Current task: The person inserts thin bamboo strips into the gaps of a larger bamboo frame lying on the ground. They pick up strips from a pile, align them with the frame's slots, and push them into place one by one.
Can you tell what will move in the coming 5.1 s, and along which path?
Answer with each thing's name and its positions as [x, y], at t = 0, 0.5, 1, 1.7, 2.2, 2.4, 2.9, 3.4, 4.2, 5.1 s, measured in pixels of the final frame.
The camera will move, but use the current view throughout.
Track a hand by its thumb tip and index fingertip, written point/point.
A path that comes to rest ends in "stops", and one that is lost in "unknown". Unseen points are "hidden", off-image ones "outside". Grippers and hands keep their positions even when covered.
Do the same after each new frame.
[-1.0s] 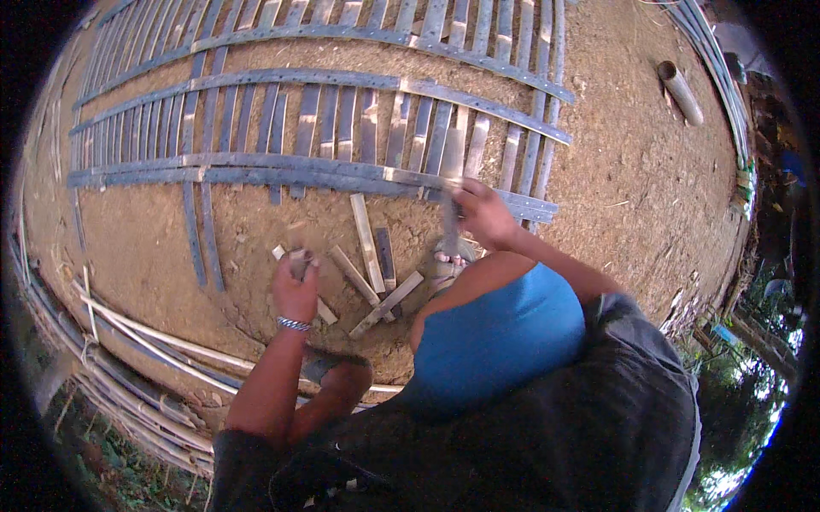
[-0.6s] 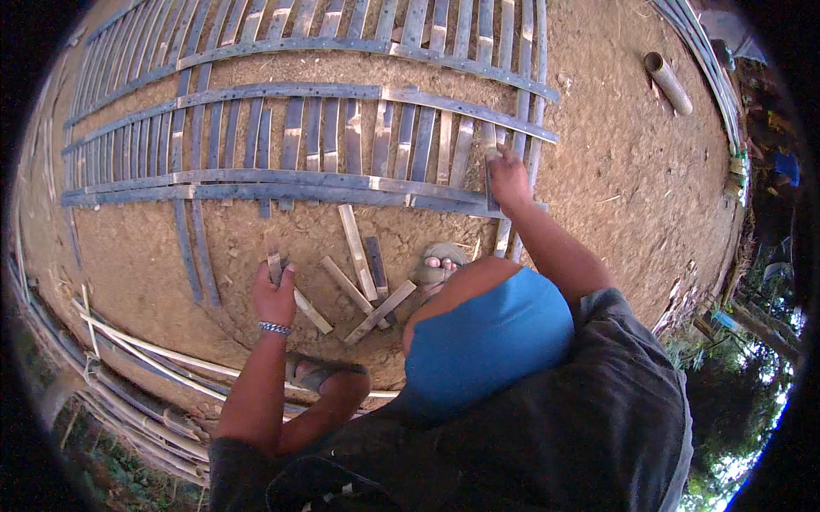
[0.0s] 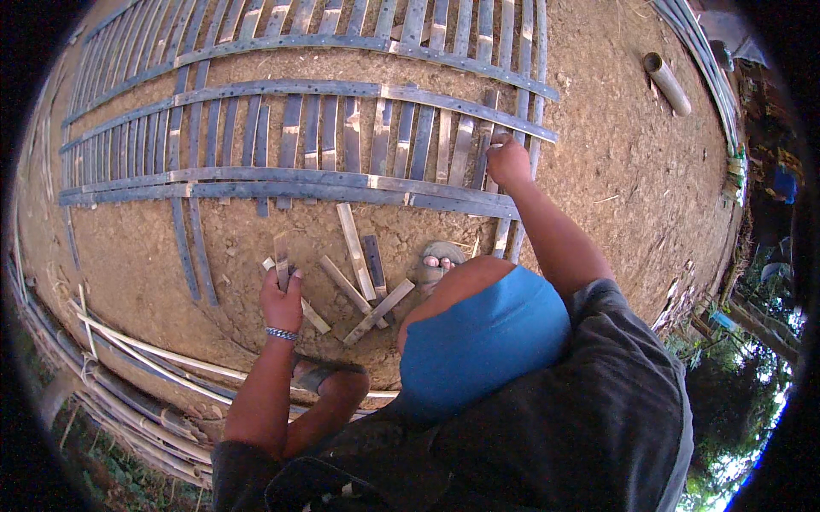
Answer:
grey-brown bamboo strip: [486, 141] [477, 146] [482, 149] [433, 165] [433, 165] [433, 165] [433, 165] [433, 165] hidden hidden
bunch of short bamboo strips: [282, 261] [274, 259] [268, 280] [284, 279] [328, 268] [333, 269] [275, 277] [272, 268] [278, 310] [308, 307]
pale bamboo strip: [304, 303] [304, 303] [304, 303] [296, 298] [331, 279] [330, 272] hidden hidden hidden hidden
long pale bamboo strip: [356, 251] [356, 251] [356, 251] [356, 251] [356, 251] [360, 249] [374, 264] hidden hidden hidden
tan bamboo strip: [381, 311] [381, 311] [381, 311] [368, 321] [365, 293] [367, 292] hidden hidden hidden hidden
left hand: [297, 273]/[292, 270] [289, 269]/[285, 267] [282, 284]/[280, 283] [304, 290]/[282, 289] [348, 283]/[327, 277] [346, 288]/[327, 279] [295, 290]/[291, 279] [287, 254]/[290, 253] [292, 314]/[266, 311] [315, 281]/[318, 267]
right hand: [486, 151]/[494, 143] [474, 170]/[493, 153] [473, 174]/[494, 157] [402, 301]/[387, 298] [382, 271]/[364, 269] [379, 275]/[366, 272] [377, 278]/[366, 276] [306, 301]/[301, 282] [274, 140]/[265, 142] [262, 288]/[242, 249]

